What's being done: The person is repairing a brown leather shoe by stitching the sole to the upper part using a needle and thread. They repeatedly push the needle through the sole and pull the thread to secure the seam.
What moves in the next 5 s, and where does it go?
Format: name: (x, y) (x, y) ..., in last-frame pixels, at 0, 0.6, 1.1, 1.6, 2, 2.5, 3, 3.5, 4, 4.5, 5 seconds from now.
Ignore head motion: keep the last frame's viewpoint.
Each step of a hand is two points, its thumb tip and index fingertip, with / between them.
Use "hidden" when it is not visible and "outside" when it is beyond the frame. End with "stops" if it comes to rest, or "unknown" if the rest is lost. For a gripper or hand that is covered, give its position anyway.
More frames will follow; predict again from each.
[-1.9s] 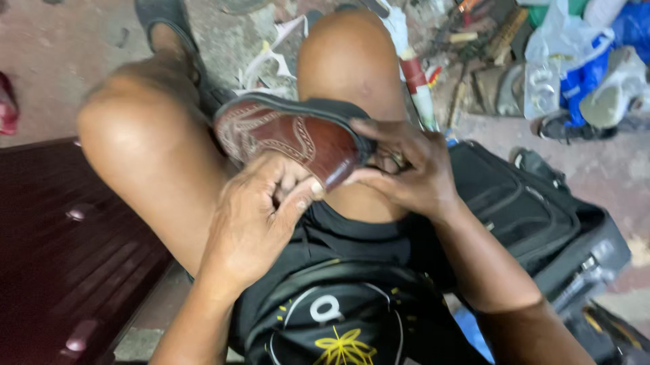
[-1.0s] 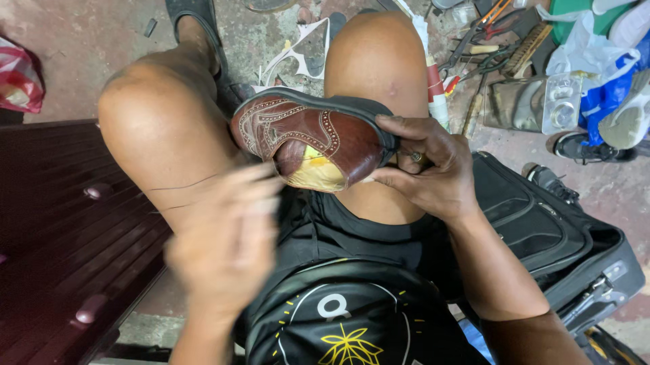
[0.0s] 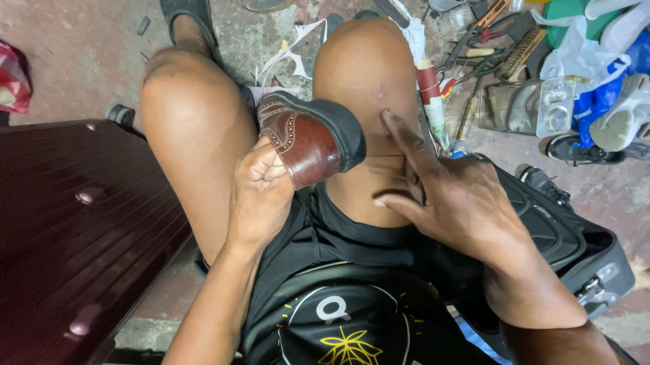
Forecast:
brown leather brogue shoe: (308, 137) (291, 146) (238, 109) (213, 78) (209, 91) (185, 59) (193, 66) (193, 58) (186, 75) (197, 82) (184, 87)
stitching awl with brass-tipped handle: (413, 182) (405, 172) (265, 98) (256, 12) (339, 72) (287, 121) (270, 121) (265, 116) (294, 125) (324, 135) (313, 139)
dark sewing thread: (382, 157) (349, 158) (232, 90) (248, 66) (261, 48) (301, 74) (298, 84) (298, 84) (173, 124) (17, 174) hidden
left hand: (303, 164)/(311, 156) (289, 171)/(308, 164) (269, 122)/(280, 116) (218, 97)/(236, 91) (182, 108)/(213, 111) (214, 123)/(211, 111) (224, 132)/(219, 119) (227, 125)/(219, 108) (219, 137)/(198, 134) (5, 202)/outside (203, 157)/(206, 150)
right hand: (382, 203)/(392, 110) (365, 167)/(375, 170) (222, 78)/(244, 85) outside/(229, 19) (368, 25)/(324, 45) (304, 134)/(281, 107) (293, 140)/(266, 108) (289, 131)/(275, 114) (248, 127)/(255, 120) (305, 129)/(303, 127) (295, 135)/(293, 135)

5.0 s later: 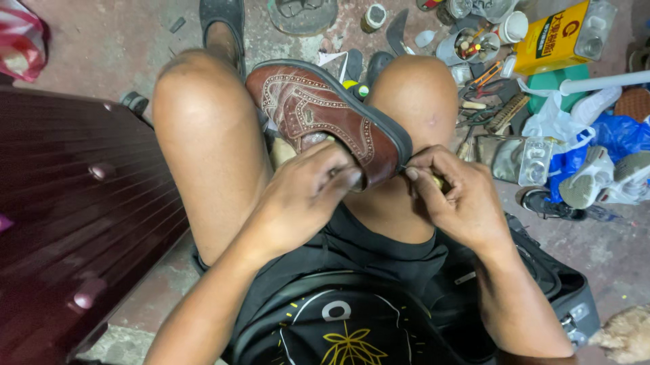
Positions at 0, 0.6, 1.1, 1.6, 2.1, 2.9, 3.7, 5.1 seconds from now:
brown leather brogue shoe: (328, 118) (333, 132) (340, 140) (321, 151) (327, 143) (355, 142) (332, 121) (332, 121)
stitching awl with brass-tipped handle: (432, 179) (391, 168) hidden hidden hidden (430, 158) (414, 161) hidden
dark sewing thread: hidden hidden hidden hidden hidden (423, 160) (416, 158) (411, 153)
left hand: (346, 180)/(345, 174) (329, 165)/(330, 168) (341, 178)/(341, 176) (338, 184)/(345, 159) (336, 182)/(346, 169) (350, 167)/(365, 150) (394, 164)/(399, 153) (394, 201)/(388, 113)
right hand: (416, 173)/(411, 173) (399, 177)/(399, 166) (414, 182)/(413, 176) (418, 198)/(417, 180) (418, 209)/(413, 175) (444, 163)/(466, 159) (407, 176)/(431, 172) (614, 131)/(611, 123)

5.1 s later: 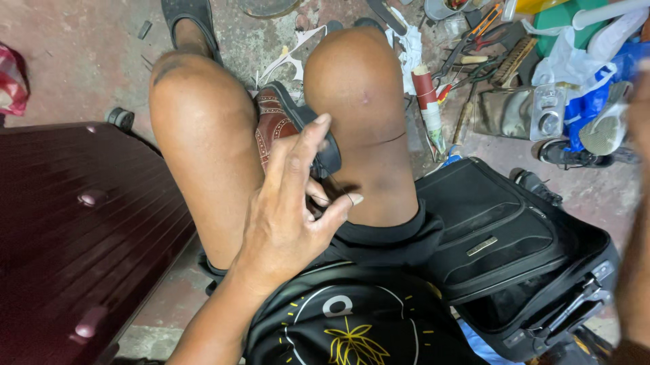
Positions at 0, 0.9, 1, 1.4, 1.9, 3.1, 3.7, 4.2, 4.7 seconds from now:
brown leather brogue shoe: (285, 127) (303, 133) (310, 133) (313, 121) (314, 130) (302, 131) (313, 136) (298, 129) (307, 131)
stitching awl with brass-tipped handle: hidden (387, 155) (410, 167) (417, 166) (413, 167) (406, 184) (420, 171) (355, 149) (382, 83)
dark sewing thread: (381, 142) (377, 167) (383, 166) (418, 164) (242, 180) (377, 150) (382, 160) (287, 168) (339, 149)
left hand: (354, 202)/(322, 119) (323, 179)/(307, 170) (349, 188)/(331, 181) (338, 182)/(343, 157) (197, 203)/(195, 223) (313, 165)/(319, 154) (303, 178)/(321, 149) (329, 156)/(333, 161) (306, 161)/(319, 165)
right hand: (602, 79)/(598, 70) (352, 191)/(351, 122) (362, 191)/(370, 124) (368, 183)/(387, 131) (366, 184)/(376, 137) (375, 208)/(390, 113) (387, 171)/(395, 163) (320, 147)/(336, 148) (351, 66)/(362, 94)

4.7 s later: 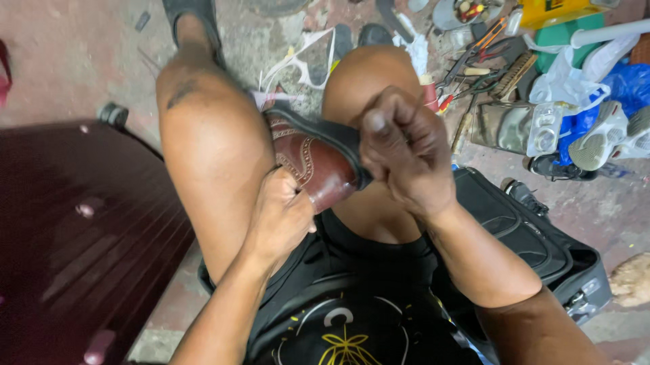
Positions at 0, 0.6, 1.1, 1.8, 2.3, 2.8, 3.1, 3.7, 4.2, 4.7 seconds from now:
brown leather brogue shoe: (317, 157) (319, 156) (311, 141) (303, 139) (294, 127) (291, 138) (291, 138) (291, 138) (287, 151) (280, 157)
stitching awl with brass-tipped handle: (406, 135) (481, 184) (380, 198) (374, 197) (395, 196) (416, 195) (419, 190) (403, 202) hidden hidden
dark sewing thread: (354, 187) (416, 167) (408, 187) hidden hidden hidden (312, 227) hidden hidden hidden
left hand: (315, 189)/(329, 194) (341, 208)/(343, 189) (335, 205)/(333, 191) (336, 191)/(327, 177) (328, 180)/(321, 162) (224, 233)/(227, 228) (263, 238)/(256, 212) (276, 191)/(292, 189) (298, 193)/(299, 192) (318, 157)/(322, 152)
right hand: (377, 117)/(384, 141) (494, 162)/(455, 146) (400, 211)/(389, 193) (397, 215)/(386, 196) (368, 191)/(378, 194) (397, 197)/(393, 190) (396, 189)/(396, 188) (382, 195)/(380, 197) (376, 205)/(377, 193) (370, 216)/(359, 203)

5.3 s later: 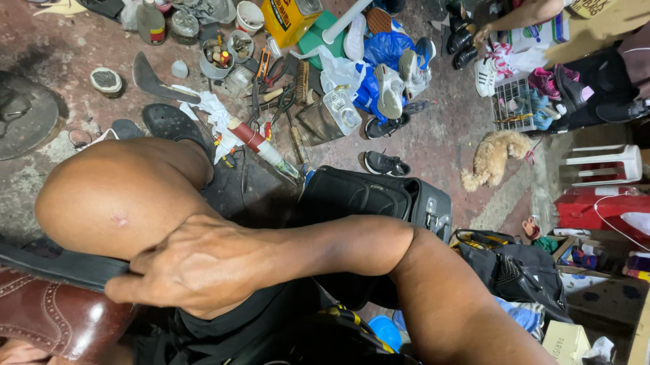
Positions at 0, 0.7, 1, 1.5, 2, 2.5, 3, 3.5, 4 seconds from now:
brown leather brogue shoe: (56, 302) (45, 284) (47, 275) (22, 295) outside stops
stitching awl with brass-tipped handle: hidden hidden (142, 280) (164, 266) (185, 253) (184, 281) hidden hidden hidden
dark sewing thread: hidden hidden hidden (167, 247) (139, 278) (119, 310) (148, 319) (149, 233) (127, 281)
left hand: (107, 278)/(108, 265) (109, 315)/(115, 312) (110, 308)/(120, 301) (50, 355)/(49, 321) (124, 297)/(102, 294) (31, 363)/(11, 316) (161, 320)/(29, 292) (159, 324)/(24, 289) outside
right hand: (172, 296)/(119, 291) (171, 307)/(126, 289) (154, 286)/(165, 263) (185, 222)/(220, 208) (166, 268)/(195, 243) (169, 300)/(169, 282) (171, 263)/(137, 233) (318, 98)/(307, 83) (153, 280)/(116, 253)

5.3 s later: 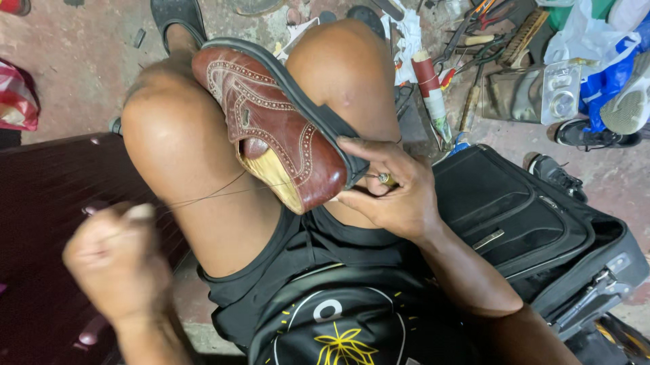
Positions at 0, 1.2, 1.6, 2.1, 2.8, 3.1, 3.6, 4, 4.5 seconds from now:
brown leather brogue shoe: (281, 124) (276, 128) (278, 128) (278, 126) (277, 126) (270, 122) (239, 92) (274, 123) (285, 124)
stitching awl with brass-tipped handle: (384, 178) (374, 185) (399, 195) (411, 193) (368, 199) (350, 201) (291, 152) hidden hidden
dark sewing thread: (208, 197) (176, 205) (185, 203) (196, 210) (190, 220) (191, 227) (176, 212) (190, 227) (210, 227)
left hand: (160, 208)/(145, 247) (301, 187)/(293, 178) (300, 182)/(305, 171) (276, 190)/(255, 188) (284, 195)/(295, 172) (307, 195)/(314, 195) (300, 183)/(313, 178) (307, 176)/(311, 176) (318, 178)/(311, 161)
right hand: (338, 196)/(345, 145) (338, 212)/(350, 133) (341, 208)/(376, 135) (378, 186)/(389, 186) (363, 182)/(368, 189) (315, 201)/(331, 199) (269, 142)/(291, 148) (362, 115)/(358, 129) (394, 188)/(375, 166)

